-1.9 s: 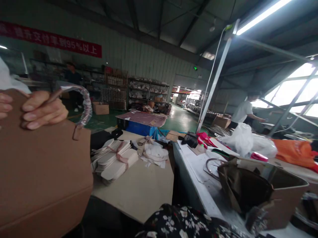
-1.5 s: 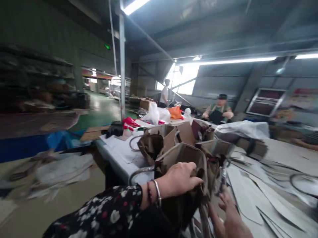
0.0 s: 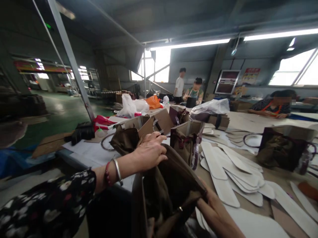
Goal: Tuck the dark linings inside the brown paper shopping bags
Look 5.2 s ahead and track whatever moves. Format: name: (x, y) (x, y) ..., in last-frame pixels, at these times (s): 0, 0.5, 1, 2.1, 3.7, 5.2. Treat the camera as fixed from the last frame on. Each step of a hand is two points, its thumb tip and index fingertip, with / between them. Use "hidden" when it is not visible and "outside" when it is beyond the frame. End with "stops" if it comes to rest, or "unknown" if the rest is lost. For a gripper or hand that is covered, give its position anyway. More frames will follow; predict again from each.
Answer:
brown bag with dark lining: (166, 192) (162, 198) (165, 192) (166, 186) (164, 183) (156, 175)
left hand: (167, 159)/(162, 160) (167, 156)/(163, 158) (170, 156)/(165, 156) (172, 155)/(170, 156) (173, 155)/(168, 155) (167, 155)/(161, 156)
right hand: (192, 192)/(183, 175) (191, 202)/(188, 170) (182, 177)/(180, 170) (186, 172)/(183, 180) (184, 175)/(182, 176) unknown

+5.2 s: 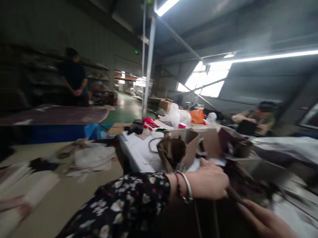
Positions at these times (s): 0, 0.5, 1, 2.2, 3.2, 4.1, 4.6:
brown bag with dark lining: (211, 217) outside outside outside (224, 231) outside outside
left hand: (233, 200)/(221, 194) (229, 203)/(221, 199) (241, 222)/(236, 220) (225, 185)/(223, 186) (230, 186)/(228, 187) (227, 184)/(225, 184) (228, 188)/(223, 183)

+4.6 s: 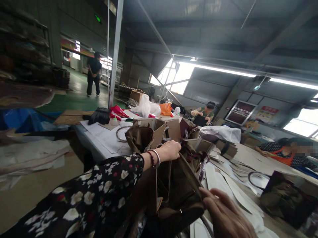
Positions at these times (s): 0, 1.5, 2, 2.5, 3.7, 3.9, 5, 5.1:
brown bag with dark lining: (171, 192) (165, 195) (168, 195) (165, 192) (165, 185) (161, 184) (158, 173) (159, 172)
left hand: (179, 156)/(176, 154) (173, 155)/(170, 154) (179, 153)/(173, 153) (136, 213)/(140, 178) (150, 179)/(156, 159) (154, 169)/(160, 158) (153, 153)/(156, 151) (153, 153)/(157, 151)
right hand: (214, 208)/(202, 201) (183, 171)/(182, 180) (178, 158)/(177, 165) (178, 160)/(177, 167) (159, 172)/(156, 173) (158, 168)/(157, 171) (158, 152)/(159, 156) (159, 152)/(159, 156)

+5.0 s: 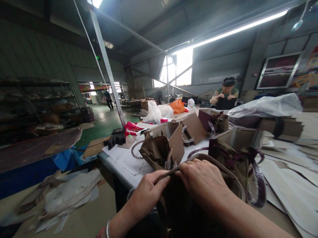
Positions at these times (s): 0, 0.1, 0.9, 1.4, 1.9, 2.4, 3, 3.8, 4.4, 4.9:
brown bag with dark lining: (189, 208) (189, 207) (195, 203) (194, 201) (195, 201) (202, 205) (201, 206) (194, 202) (206, 223) outside
left hand: (171, 177)/(177, 171) (172, 177)/(177, 171) (174, 171)/(178, 174) (175, 172)/(179, 174) (181, 178)/(183, 184) (189, 171)/(191, 176) (189, 171)/(190, 177) (197, 172)/(201, 177) (189, 183)/(197, 188) (193, 187)/(198, 193)
right hand: (179, 172)/(183, 177) (180, 171)/(183, 176) (191, 166)/(192, 169) (193, 163)/(193, 162) (194, 165)/(191, 166) (206, 168)/(202, 163) (205, 163)/(198, 161) (211, 177)/(203, 172) (245, 201)/(233, 188) (234, 196)/(223, 177)

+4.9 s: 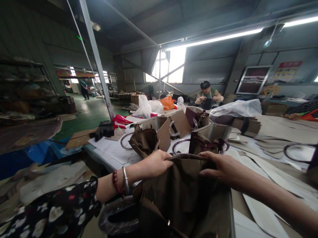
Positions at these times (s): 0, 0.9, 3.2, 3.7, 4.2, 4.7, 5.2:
brown bag with dark lining: (186, 202) (187, 194) (174, 185) (185, 194) (187, 191) (196, 191) (195, 187)
left hand: (174, 166)/(178, 170) (173, 163)/(178, 167) (180, 164)/(178, 171) (182, 161)/(186, 166) (189, 162)/(195, 162) (193, 158)/(199, 162) (193, 157)/(198, 163)
right hand: (203, 171)/(197, 159) (188, 160)/(191, 161) (184, 159)/(185, 163) (186, 163)/(186, 162) (198, 164)/(201, 167) (207, 169)/(207, 170) (213, 166)/(212, 164)

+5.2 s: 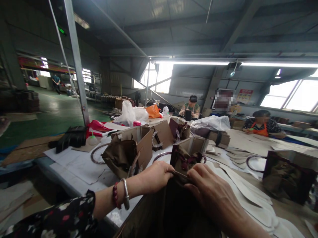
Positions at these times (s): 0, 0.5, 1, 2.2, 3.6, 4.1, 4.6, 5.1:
brown bag with dark lining: (171, 213) (173, 215) (175, 215) (177, 213) hidden hidden (180, 211) (176, 225)
right hand: (191, 185)/(189, 183) (193, 186)/(193, 188) (195, 186)/(194, 187) (193, 183)/(193, 186) unknown

